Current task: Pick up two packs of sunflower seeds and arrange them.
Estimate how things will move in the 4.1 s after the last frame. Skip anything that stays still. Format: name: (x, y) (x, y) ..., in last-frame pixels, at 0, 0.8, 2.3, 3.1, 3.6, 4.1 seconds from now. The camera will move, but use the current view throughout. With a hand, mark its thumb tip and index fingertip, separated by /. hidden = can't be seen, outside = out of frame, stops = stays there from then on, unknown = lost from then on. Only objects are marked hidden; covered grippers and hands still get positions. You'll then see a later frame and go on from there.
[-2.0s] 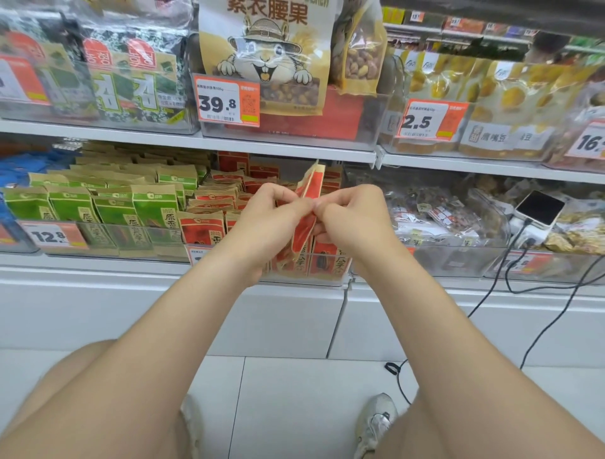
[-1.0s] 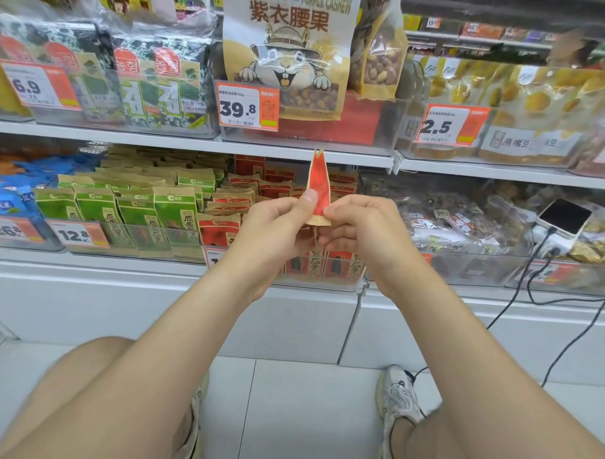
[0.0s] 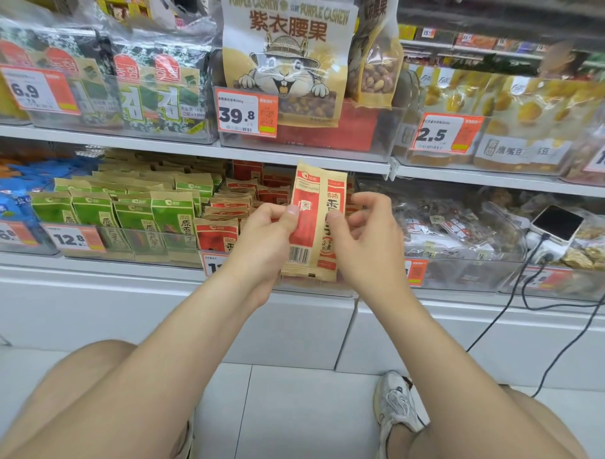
red and tan sunflower seed pack: (315, 222) (314, 268) (312, 267) (313, 229) (318, 236) (313, 237)
left hand: (292, 205)/(300, 216) (327, 219)/(307, 226) (322, 223)/(310, 232) (322, 249)/(297, 205) (318, 268)/(307, 220) (329, 238)/(309, 222)
right hand: (331, 210)/(347, 203) (336, 219)/(330, 245) (341, 213)/(332, 247) (320, 233)/(313, 233) (329, 234)/(316, 232) (323, 223)/(315, 236)

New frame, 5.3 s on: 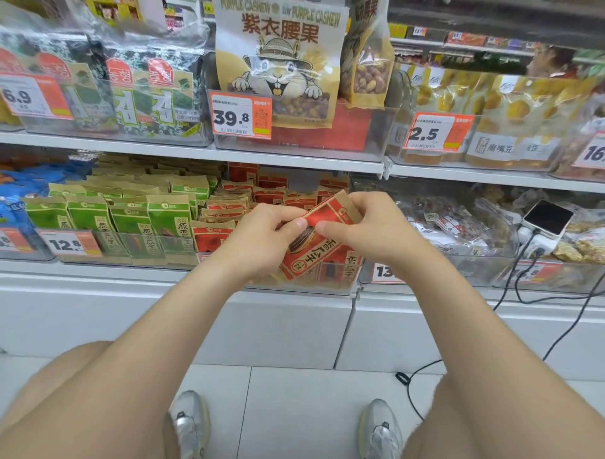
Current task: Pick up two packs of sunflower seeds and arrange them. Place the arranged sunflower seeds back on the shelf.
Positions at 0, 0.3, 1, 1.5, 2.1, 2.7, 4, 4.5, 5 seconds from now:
red and tan sunflower seed pack: (317, 237) (330, 192) (299, 180) (293, 185) (294, 188) (302, 183) stops
red and tan sunflower seed pack: hidden hidden hidden hidden hidden hidden (337, 249) (360, 210) (320, 235)
left hand: (303, 217)/(324, 226) (267, 200)/(276, 199) (292, 212)/(287, 201) (292, 216)/(280, 230) (283, 212)/(267, 233) (300, 225)/(285, 237) (304, 224)/(307, 203) (309, 218)/(318, 210) (300, 189)/(319, 215)
right hand: (317, 227)/(326, 219) (353, 184)/(353, 184) (319, 189)/(304, 178) (315, 198)/(307, 190) (307, 201)/(307, 181) (312, 207)/(309, 201) (334, 228)/(338, 220) (380, 182)/(373, 175) (360, 184)/(351, 180)

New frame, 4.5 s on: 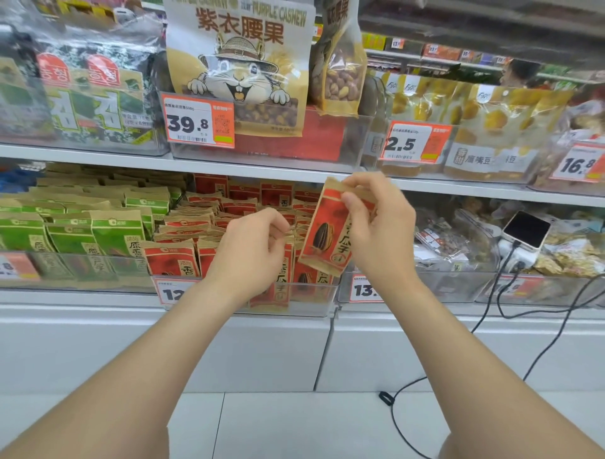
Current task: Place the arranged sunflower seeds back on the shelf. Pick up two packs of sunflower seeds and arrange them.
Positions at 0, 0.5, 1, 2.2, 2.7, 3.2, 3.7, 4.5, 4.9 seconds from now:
red and tan sunflower seed pack: (333, 227) (288, 256) (289, 273) (316, 225) (300, 228) (294, 248) (295, 286) stops
left hand: (277, 235)/(288, 226) (264, 204)/(287, 233) (299, 202)/(303, 222) (304, 234)/(307, 256) (303, 223)/(299, 218) (279, 217)/(307, 229) (318, 243)/(296, 239) (296, 223)/(295, 233) (298, 225)/(292, 250)
right hand: (353, 196)/(346, 189) (331, 199)/(321, 195) (316, 219)/(302, 225) (314, 231)/(311, 254) (298, 250)/(307, 263) (317, 228)/(316, 229) (320, 243)/(318, 261) (316, 234)/(309, 244) (311, 239)/(309, 248)

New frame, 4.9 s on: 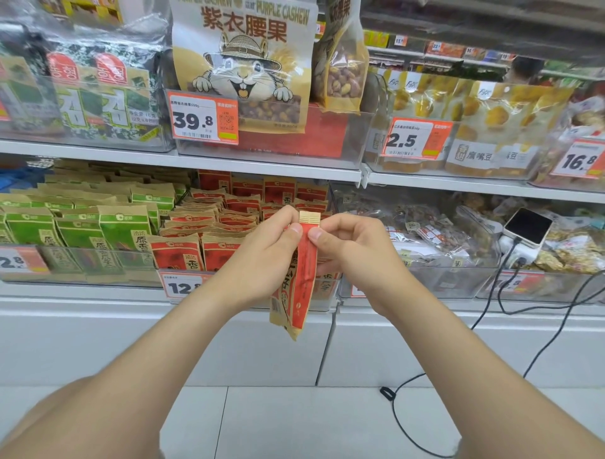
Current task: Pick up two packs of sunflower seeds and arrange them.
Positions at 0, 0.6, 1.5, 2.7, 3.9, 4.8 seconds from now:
red and tan sunflower seed pack: (299, 274) (290, 238) (317, 232) (317, 244) (322, 315) (353, 288)
left hand: (300, 219)/(295, 244) (268, 192)/(280, 215) (307, 226)/(308, 251) (304, 254)/(304, 278) (302, 265)/(312, 300) (344, 329)/(337, 284)
right hand: (313, 234)/(311, 242) (290, 251)/(307, 255) (313, 244)/(321, 252) (325, 260)/(332, 298) (342, 262)/(330, 293) (393, 255)/(380, 281)

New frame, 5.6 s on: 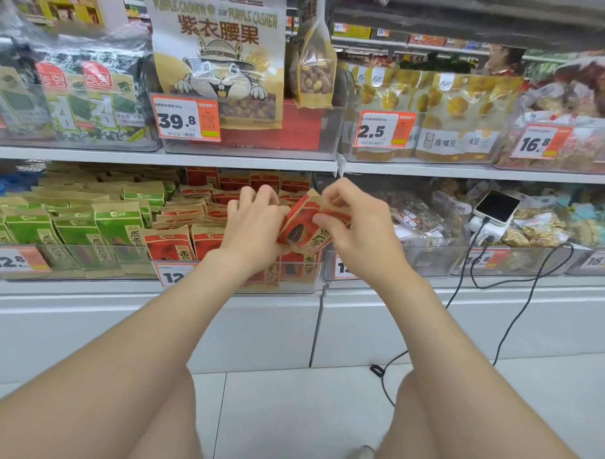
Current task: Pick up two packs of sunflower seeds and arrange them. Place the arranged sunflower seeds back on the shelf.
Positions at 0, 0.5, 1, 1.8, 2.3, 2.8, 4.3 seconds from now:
red and tan sunflower seed pack: (311, 224) (320, 213) (303, 243) (301, 262) stops
red and tan sunflower seed pack: hidden hidden hidden (301, 225) (304, 226) (315, 181) (283, 250)
left hand: (294, 247)/(291, 224) (285, 233)/(290, 216) (267, 207)/(276, 194) (298, 226)/(281, 212) (295, 240)/(284, 248) (303, 222)/(293, 218) (278, 186)/(258, 198)
right hand: (319, 219)/(327, 212) (328, 206)/(327, 194) (311, 221)/(298, 209) (325, 205)/(314, 207) (309, 215)/(311, 216) (343, 165)/(340, 162) (302, 212)/(289, 222)

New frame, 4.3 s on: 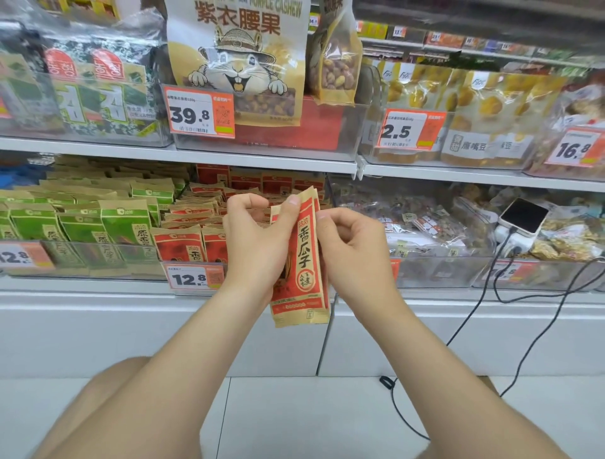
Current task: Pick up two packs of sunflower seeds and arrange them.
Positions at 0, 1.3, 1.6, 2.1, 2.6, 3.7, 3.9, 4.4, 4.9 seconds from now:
red and tan sunflower seed pack: (300, 257) (314, 225) (319, 227) (315, 204) (327, 205) (308, 245) (312, 262) (326, 240) (341, 265)
left hand: (297, 188)/(274, 200) (321, 224)/(306, 250) (308, 216)/(302, 247) (319, 229)/(308, 259) (314, 222)/(329, 245) (285, 229)/(314, 238) (293, 227)/(292, 221) (333, 206)/(312, 213) (336, 227)/(329, 242)
right hand: (322, 217)/(307, 227) (329, 221)/(332, 247) (328, 216)/(331, 246) (327, 227)/(333, 252) (333, 219)/(340, 244) (326, 226)/(320, 231) (329, 237)/(313, 250) (341, 206)/(316, 217) (351, 227)/(361, 252)

